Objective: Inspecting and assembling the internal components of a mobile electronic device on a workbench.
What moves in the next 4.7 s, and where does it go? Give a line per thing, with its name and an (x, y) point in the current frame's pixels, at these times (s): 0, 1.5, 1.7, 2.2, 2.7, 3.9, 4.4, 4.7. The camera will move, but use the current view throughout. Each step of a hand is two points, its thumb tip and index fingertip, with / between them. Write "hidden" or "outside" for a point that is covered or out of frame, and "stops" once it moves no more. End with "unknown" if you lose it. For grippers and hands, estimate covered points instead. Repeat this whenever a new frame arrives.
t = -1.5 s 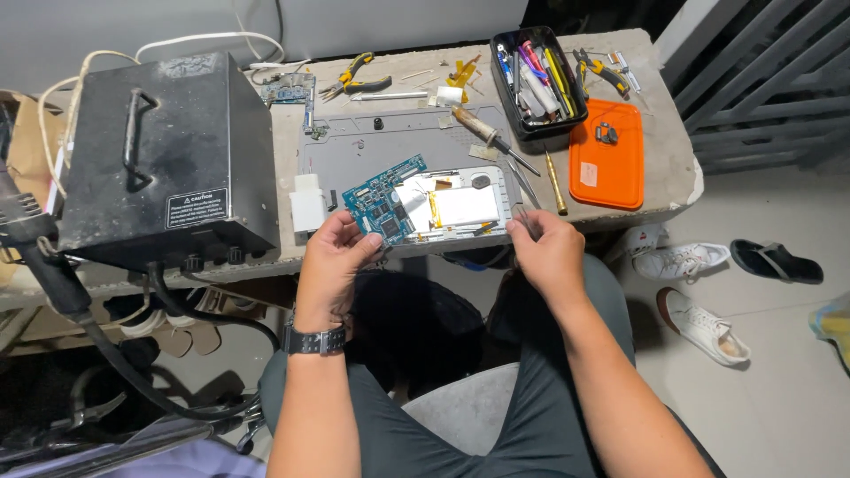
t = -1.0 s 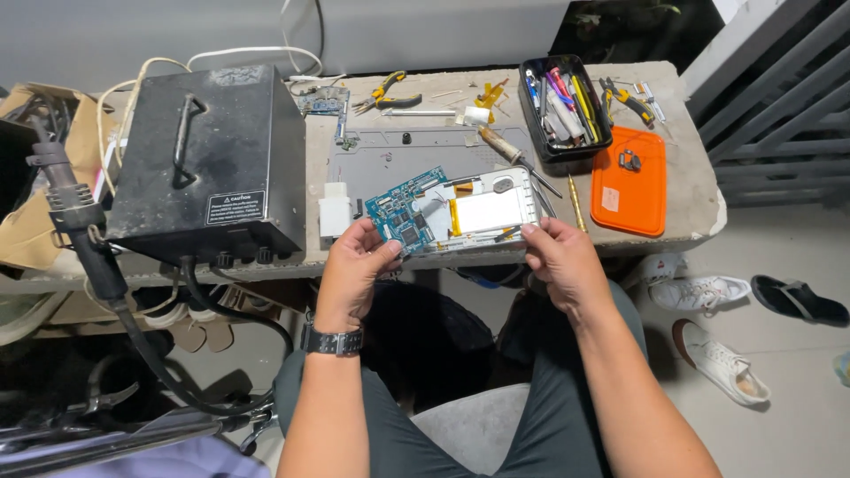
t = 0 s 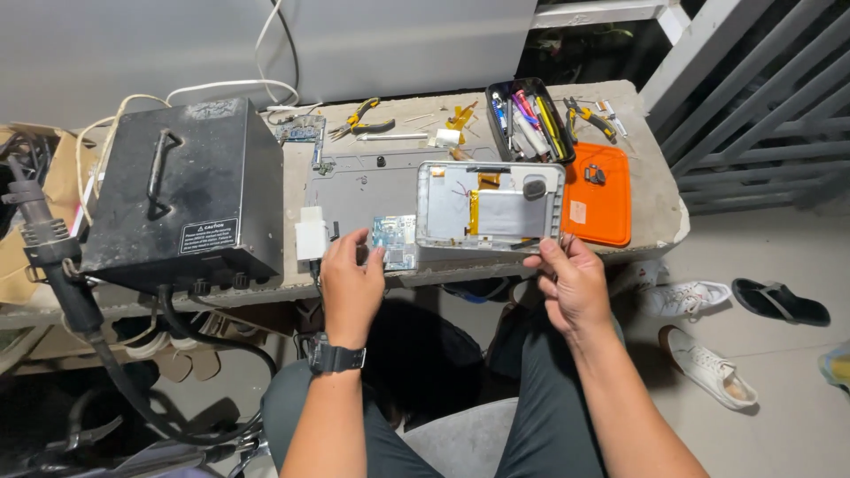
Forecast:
open tablet chassis with battery: (490, 207) (421, 255) (445, 243) (452, 241) (493, 221) (465, 235) (447, 243) (445, 241)
small dark oval speaker: (534, 189) (548, 251) (507, 248) (416, 242) (467, 206) (595, 182) stops
left hand: (381, 251)/(369, 233) (553, 263)/(548, 239) (462, 238)/(451, 217) (410, 242)/(414, 230) (466, 216)/(459, 198) (408, 256)/(408, 245) (389, 266)/(391, 258) (388, 268)/(389, 260)
right hand: (544, 241)/(548, 245) (494, 264)/(493, 266) (499, 263)/(501, 264) (505, 261)/(507, 260) (542, 250)/(548, 256) (524, 257)/(529, 260) (513, 264)/(508, 262) (507, 261)/(502, 258)

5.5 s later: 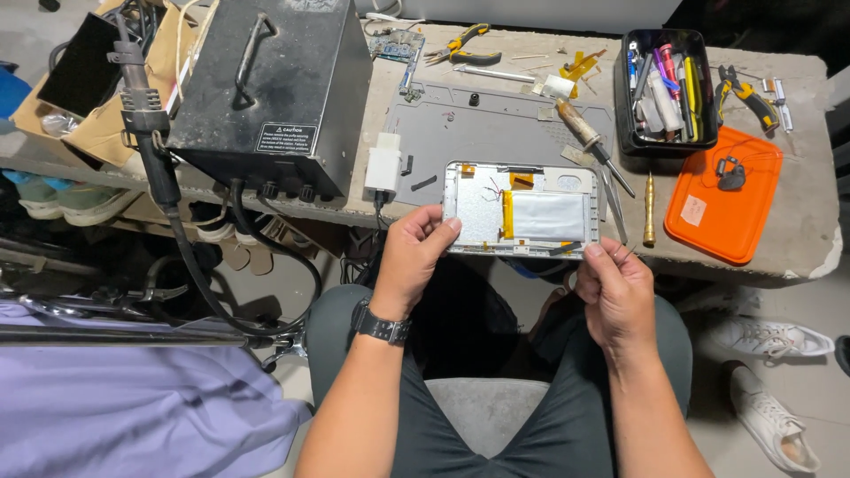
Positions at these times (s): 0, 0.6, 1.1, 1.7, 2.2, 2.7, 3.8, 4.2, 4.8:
open tablet chassis with battery: (519, 210) (520, 211) (531, 205) (516, 186) (505, 180) (488, 168) (471, 157) stops
dark-handled tweezers: (623, 254) (625, 254) (631, 254) (584, 253) (543, 252) (590, 216) (560, 194) stops
silver tweezers: (614, 204) (614, 204) (614, 204) (614, 204) (614, 204) (614, 204) (617, 198) (632, 180) (586, 168)
left hand: (460, 219)/(462, 213) (465, 219)/(463, 216) (470, 225)/(470, 217) (483, 218)/(477, 202) (476, 211)/(466, 188) (459, 209)/(450, 180) stops
right hand: (589, 247)/(583, 241) (597, 245)/(590, 244) (603, 238)/(599, 234) (614, 249)/(605, 220) (535, 265)/(538, 254) (585, 218)/(588, 207) (627, 210)/(628, 185) (623, 191)/(624, 177) (583, 193)/(583, 192)

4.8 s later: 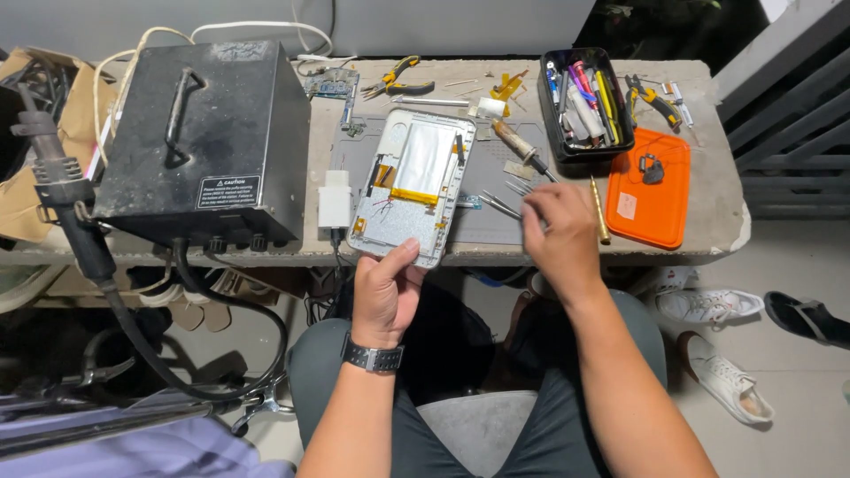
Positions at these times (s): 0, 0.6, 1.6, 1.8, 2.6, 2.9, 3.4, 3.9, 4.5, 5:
open tablet chassis with battery: (413, 186) (418, 186) (420, 193) (426, 193) (422, 194) (423, 191) (426, 197) (428, 200) (435, 193) (436, 197)
dark-handled tweezers: (502, 206) (518, 221) (531, 251) (504, 260) (496, 270) (492, 267) (489, 275) (492, 275) (507, 265) (502, 270)
left hand: (415, 237)/(398, 205) (420, 238)/(399, 204) (427, 237)/(409, 207) (434, 238)/(411, 205) (434, 239)/(406, 204) (435, 243)/(404, 206) (428, 235)/(414, 208) (428, 237)/(418, 213) (437, 246)/(417, 211) (438, 243)/(415, 206)
right hand: (526, 205)/(525, 204) (511, 216)/(512, 210) (495, 244)/(503, 237) (467, 259)/(475, 248) (461, 262)/(464, 259) (457, 261)/(462, 256) (457, 264)/(463, 262) (459, 267)/(467, 263) (474, 253)/(483, 250) (474, 254)/(474, 256)

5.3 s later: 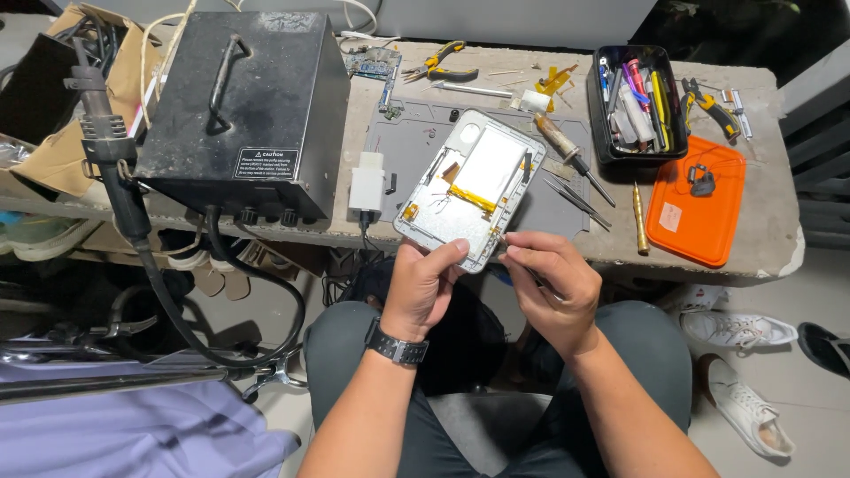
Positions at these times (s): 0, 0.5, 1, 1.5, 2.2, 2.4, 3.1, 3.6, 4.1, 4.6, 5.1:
open tablet chassis with battery: (470, 189) (475, 195) (465, 185) (479, 191) (475, 193) (468, 191) (465, 190) (465, 190) (519, 218) (485, 200) (485, 200)
dark-handled tweezers: (535, 272) (526, 260) (599, 243) (556, 260) (599, 244) (612, 238) (622, 230) (622, 230) (658, 226) (618, 222) (618, 222)
tiny flex cable strip: (495, 234) (494, 237) (505, 235) (514, 234) (542, 229) (555, 221) (574, 218) (573, 217) (609, 213) (603, 204) (597, 206)
left hand: (468, 238)/(447, 199) (470, 238)/(459, 202) (475, 241)/(457, 208) (490, 255)/(472, 219) (483, 255)/(466, 219) (478, 252)/(453, 212) (475, 251)/(448, 208) (476, 250)/(449, 207) (523, 266)/(503, 229) (496, 241)/(476, 210) (499, 239)/(481, 211)
right hand: (503, 251)/(506, 251) (499, 250)/(499, 252) (599, 224)/(571, 238) (526, 236)/(527, 228) (561, 223)/(562, 218) (571, 216)/(572, 217) (590, 216)/(590, 223) (587, 216)/(589, 222) (626, 206)/(624, 198) (594, 213)/(593, 210) (589, 216)/(589, 213)

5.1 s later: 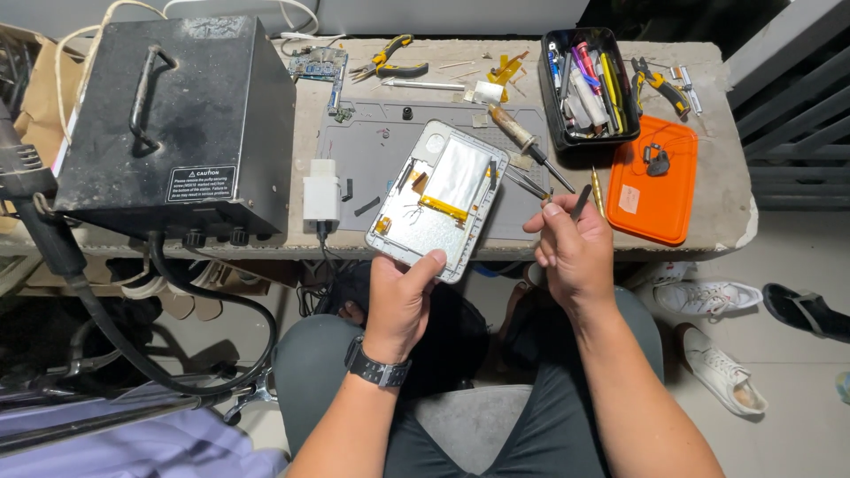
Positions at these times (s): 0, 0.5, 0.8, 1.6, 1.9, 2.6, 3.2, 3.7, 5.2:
open tablet chassis with battery: (437, 200) (438, 200) (437, 200) (436, 200) (435, 200) (435, 199) (433, 199) (435, 200) (420, 185)
dark-handled tweezers: (578, 208) (572, 214) (570, 213) (571, 210) (571, 209) (573, 209) (568, 208) (562, 212) (513, 185)
tiny flex cable strip: (549, 198) (542, 201) (541, 201) (543, 203) (542, 203) (543, 202) (529, 200) (529, 204) hidden
left hand: (454, 240)/(435, 212) (453, 242)/(434, 213) (448, 244)/(429, 211) (451, 239)/(432, 211) (448, 241)/(429, 213) (449, 241)/(428, 209) (445, 239)/(425, 207) (446, 242)/(425, 209) (430, 245)/(405, 207)
right hand: (549, 205)/(549, 202) (545, 207)/(547, 204) (544, 207)/(546, 204) (549, 207)/(546, 204) (548, 207)/(546, 204) (548, 207)/(548, 201) (544, 211)/(544, 202) (536, 215)/(538, 201) (519, 202)/(517, 182)

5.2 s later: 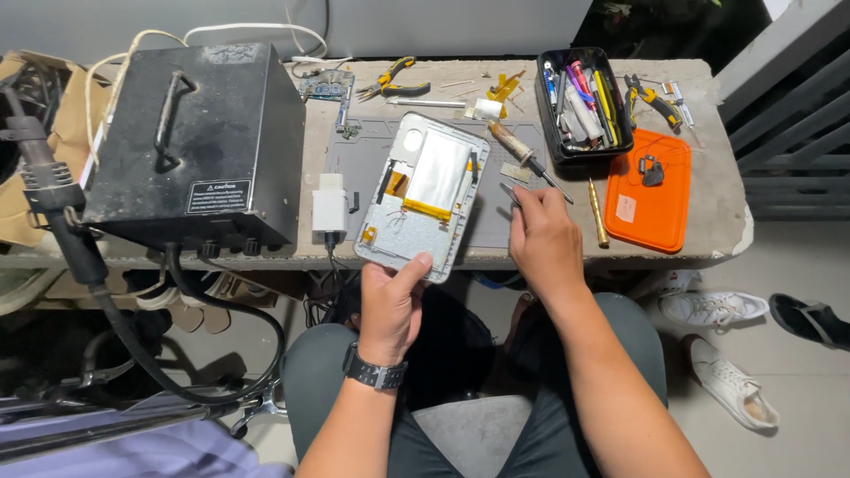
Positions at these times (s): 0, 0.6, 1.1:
open tablet chassis with battery: (422, 197) (443, 192) (514, 164)
dark-handled tweezers: (513, 197) (534, 199) (534, 199)
left hand: (433, 253)/(408, 217) (448, 254)/(430, 221) (519, 256)/(494, 216)
right hand: (518, 212)/(516, 193) (506, 230)/(499, 224) (530, 243)/(532, 212)

